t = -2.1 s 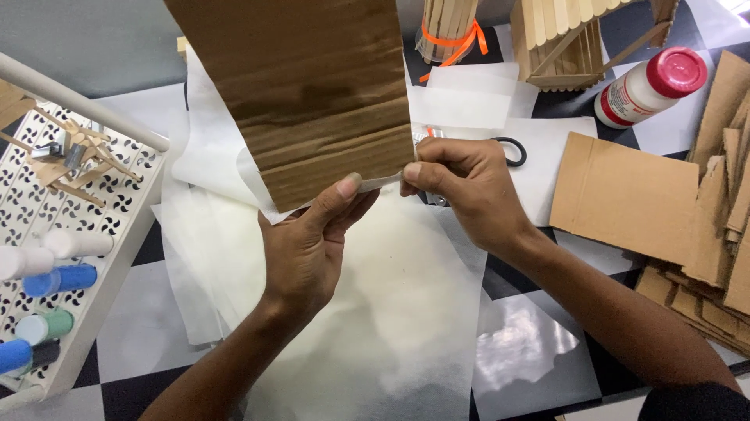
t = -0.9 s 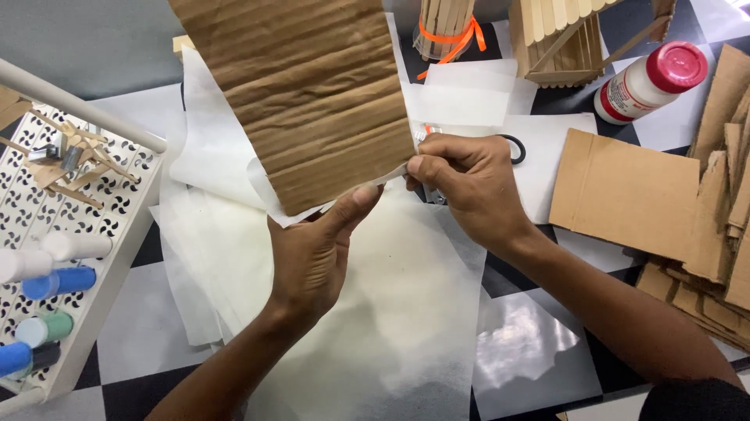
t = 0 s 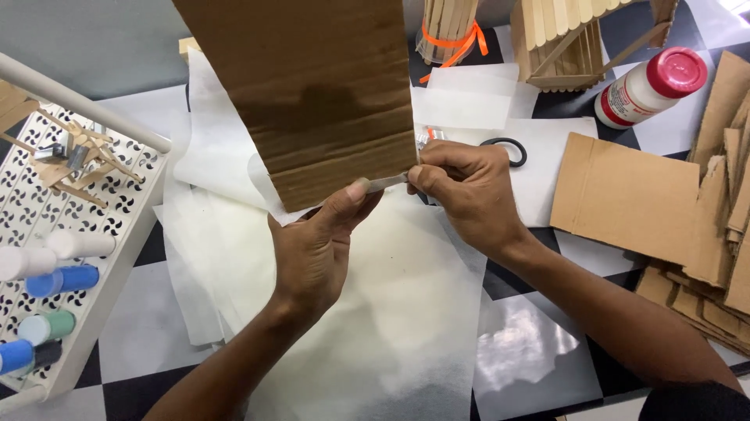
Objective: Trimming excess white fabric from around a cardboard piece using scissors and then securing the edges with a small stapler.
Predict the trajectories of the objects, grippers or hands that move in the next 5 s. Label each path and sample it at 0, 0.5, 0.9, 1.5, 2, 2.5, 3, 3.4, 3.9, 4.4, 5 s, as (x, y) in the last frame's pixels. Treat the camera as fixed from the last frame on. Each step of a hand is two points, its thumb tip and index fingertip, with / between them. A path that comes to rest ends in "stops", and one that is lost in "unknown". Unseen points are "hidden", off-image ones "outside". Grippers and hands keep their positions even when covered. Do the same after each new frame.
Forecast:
cardboard piece covered with white fabric: (316, 82) (315, 82) (282, 77) (272, 78) (274, 83) (289, 91) (293, 91) (267, 85) (272, 85) (287, 88) (289, 90)
small orange and metal stapler: (433, 196) (433, 196) (433, 196) (426, 147) (409, 187) (405, 189) (406, 188) (404, 166) (394, 182) (395, 191) (393, 192)
left hand: (368, 188)/(333, 136) (365, 189)/(335, 141) (338, 173)/(305, 131) (327, 169)/(289, 131) (332, 169)/(301, 131) (342, 174)/(312, 133) (345, 173)/(313, 133) (325, 172)/(296, 135) (331, 167)/(302, 129) (339, 173)/(306, 129) (341, 171)/(302, 131)
right hand: (413, 167)/(404, 177) (414, 169)/(400, 174) (434, 119)/(426, 132) (421, 159)/(434, 129) (415, 178)/(377, 162) (413, 171)/(372, 157) (407, 167)/(373, 152) (388, 197)/(418, 149) (404, 166)/(372, 151) (402, 166)/(373, 146) (400, 162)/(367, 148)

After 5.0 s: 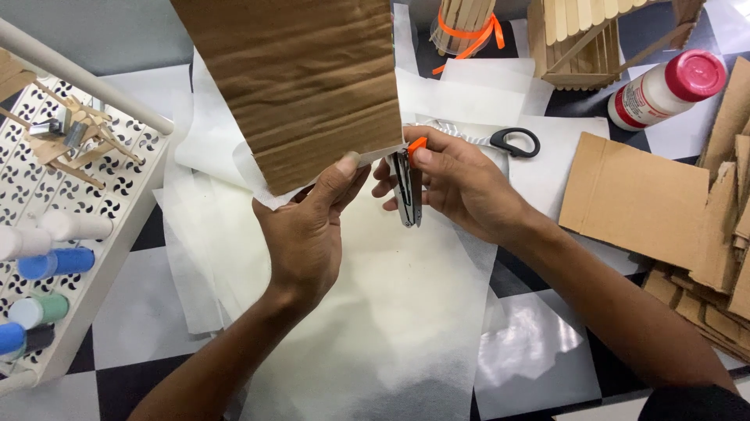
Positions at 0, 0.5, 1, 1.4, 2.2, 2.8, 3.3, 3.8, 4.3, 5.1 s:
cardboard piece covered with white fabric: (305, 72) (311, 74) (319, 77) (324, 78) (309, 74) (318, 78) (346, 87) (358, 87) (327, 97) (312, 79)
small orange and metal stapler: (408, 184) (407, 187) (405, 186) (406, 185) (427, 173) (460, 168) (427, 218) (490, 136) (451, 185) (490, 150)
left hand: (354, 159)/(315, 117) (359, 168)/(324, 123) (362, 169)/(328, 124) (364, 170)/(333, 128) (358, 164)/(328, 116) (360, 167)/(324, 118) (386, 182)/(351, 136) (406, 183)/(430, 191) (368, 162)/(383, 161) (330, 153)/(340, 133)
right hand: (416, 153)/(379, 138) (421, 161)/(374, 141) (413, 161)/(379, 139) (409, 161)/(385, 143) (435, 149)/(400, 130) (408, 165)/(445, 128) (406, 187)/(398, 195) (445, 135)/(476, 106) (406, 174)/(435, 153) (454, 117)/(475, 107)

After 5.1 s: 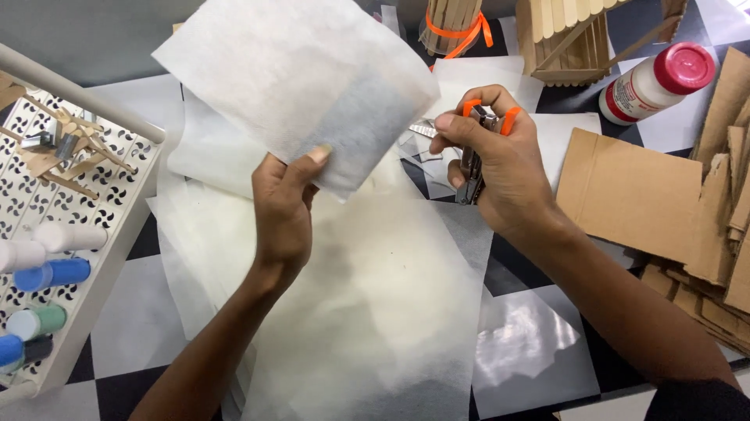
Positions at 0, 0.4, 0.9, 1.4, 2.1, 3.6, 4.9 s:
cardboard piece covered with white fabric: (299, 84) (304, 73) (323, 78) (312, 86) (349, 59) (294, 69) (315, 71)
small orange and metal stapler: (478, 150) (466, 164) (467, 160) (453, 169) (467, 155) (421, 172) (419, 179)
left hand: (319, 158)/(329, 137) (346, 158)/(362, 160) (348, 157)/(363, 148) (380, 166)/(367, 148) (362, 167)/(360, 144) (371, 152)/(364, 149) (380, 155)/(372, 158)
right hand: (441, 118)/(462, 107) (423, 136)/(448, 127) (425, 143)/(457, 121) (406, 151)/(431, 127) (423, 140)/(452, 119) (420, 143)/(403, 132) (426, 134)/(387, 164)

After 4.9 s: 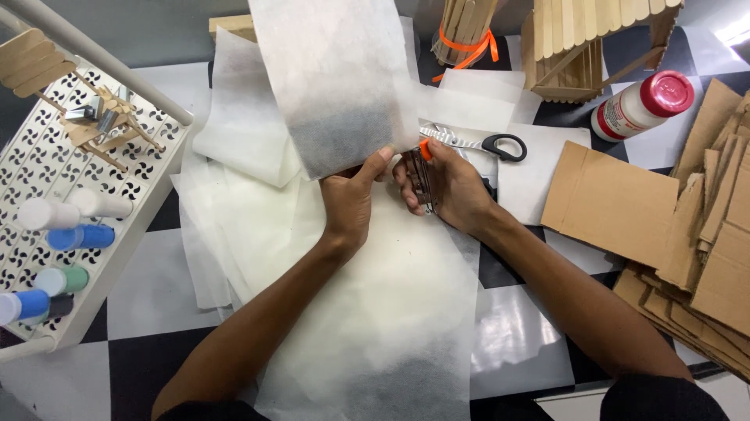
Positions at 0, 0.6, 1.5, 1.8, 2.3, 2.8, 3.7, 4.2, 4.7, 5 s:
cardboard piece covered with white fabric: (336, 72) (323, 78) (340, 72) (343, 71) (346, 69) (348, 64) (399, 66) (382, 74) stops
small orange and metal stapler: (422, 175) (416, 171) (411, 176) (411, 176) (413, 177) (424, 170) (470, 143) stops
left hand: (388, 152)/(380, 154) (382, 149)/(378, 150) (392, 149)/(383, 156) (395, 148)/(388, 156) (392, 151)/(388, 158) (394, 155)/(388, 161) (387, 141)/(380, 132) (348, 119)/(346, 115) (333, 118)/(340, 119) (329, 117)/(338, 118)
right hand: (431, 136)/(394, 161) (425, 143)/(400, 143) (414, 155)/(398, 151) (413, 157)/(399, 151) (414, 157)/(402, 152) (432, 151)/(407, 134) (438, 138)/(466, 110) (434, 144)/(460, 111) stops

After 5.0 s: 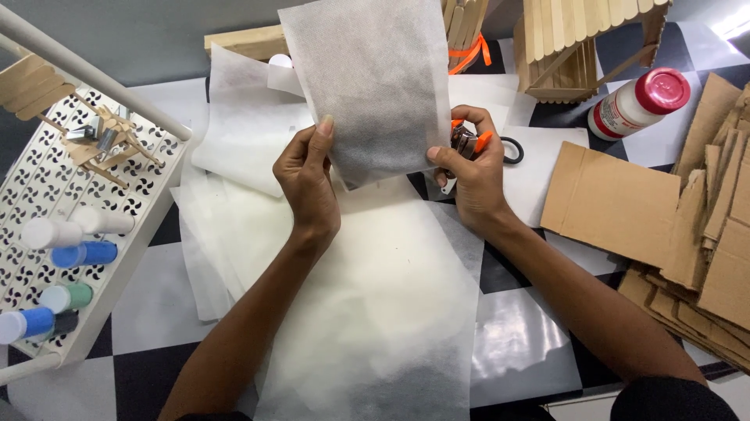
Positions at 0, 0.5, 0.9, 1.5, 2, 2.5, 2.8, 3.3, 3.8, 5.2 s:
cardboard piece covered with white fabric: (373, 85) (366, 94) (361, 94) (333, 85) (345, 87) (350, 84) (349, 83) (363, 84) (362, 75) (370, 65)
small orange and metal stapler: (463, 147) (460, 149) (457, 150) (451, 163) (450, 161) (453, 160) (454, 159) (457, 156) (456, 156) (453, 162)
left hand: (324, 127)/(333, 128) (322, 127)/(327, 131) (318, 125)/(323, 130) (294, 118)/(299, 127) (305, 120)/(309, 126) (303, 120)/(316, 121) (306, 120)/(313, 113) (333, 118)/(316, 99) (338, 121)/(320, 107) (403, 163)/(408, 161)
right hand: (428, 150)/(450, 115) (426, 156)/(447, 119) (426, 152)/(444, 120) (418, 155)/(431, 136) (419, 152)/(434, 129) (423, 155)/(438, 131) (423, 151)/(437, 129) (428, 149)/(439, 130) (426, 149)/(435, 129) (421, 157)/(428, 142)

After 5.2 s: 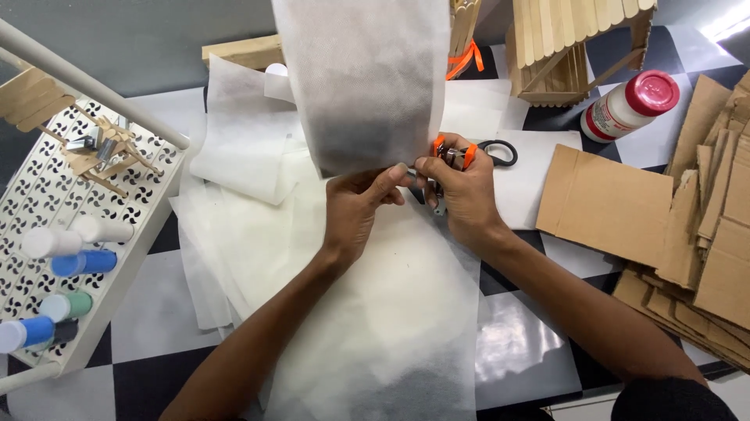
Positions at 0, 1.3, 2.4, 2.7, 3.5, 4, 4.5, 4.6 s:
cardboard piece covered with white fabric: (366, 72) (318, 82) (329, 82) (332, 83) (350, 83) (317, 82) (331, 82) (332, 81)
small orange and metal stapler: (449, 166) (409, 189) (418, 188) (417, 189) (421, 196) (420, 148) (410, 178) (417, 175)
left hand: (399, 168)/(404, 166) (373, 160)/(376, 153) (379, 164)/(382, 158) (381, 164)/(382, 159) (388, 168)/(390, 166) (368, 160)/(372, 154) (366, 166)/(368, 164) (366, 169)/(369, 167)
right hand: (417, 161)/(424, 147) (416, 156)/(390, 168) (419, 150)/(401, 167) (420, 151)/(399, 165) (414, 159)/(404, 170) (406, 158)/(408, 136) (399, 184)/(412, 155) (399, 178)/(412, 158)

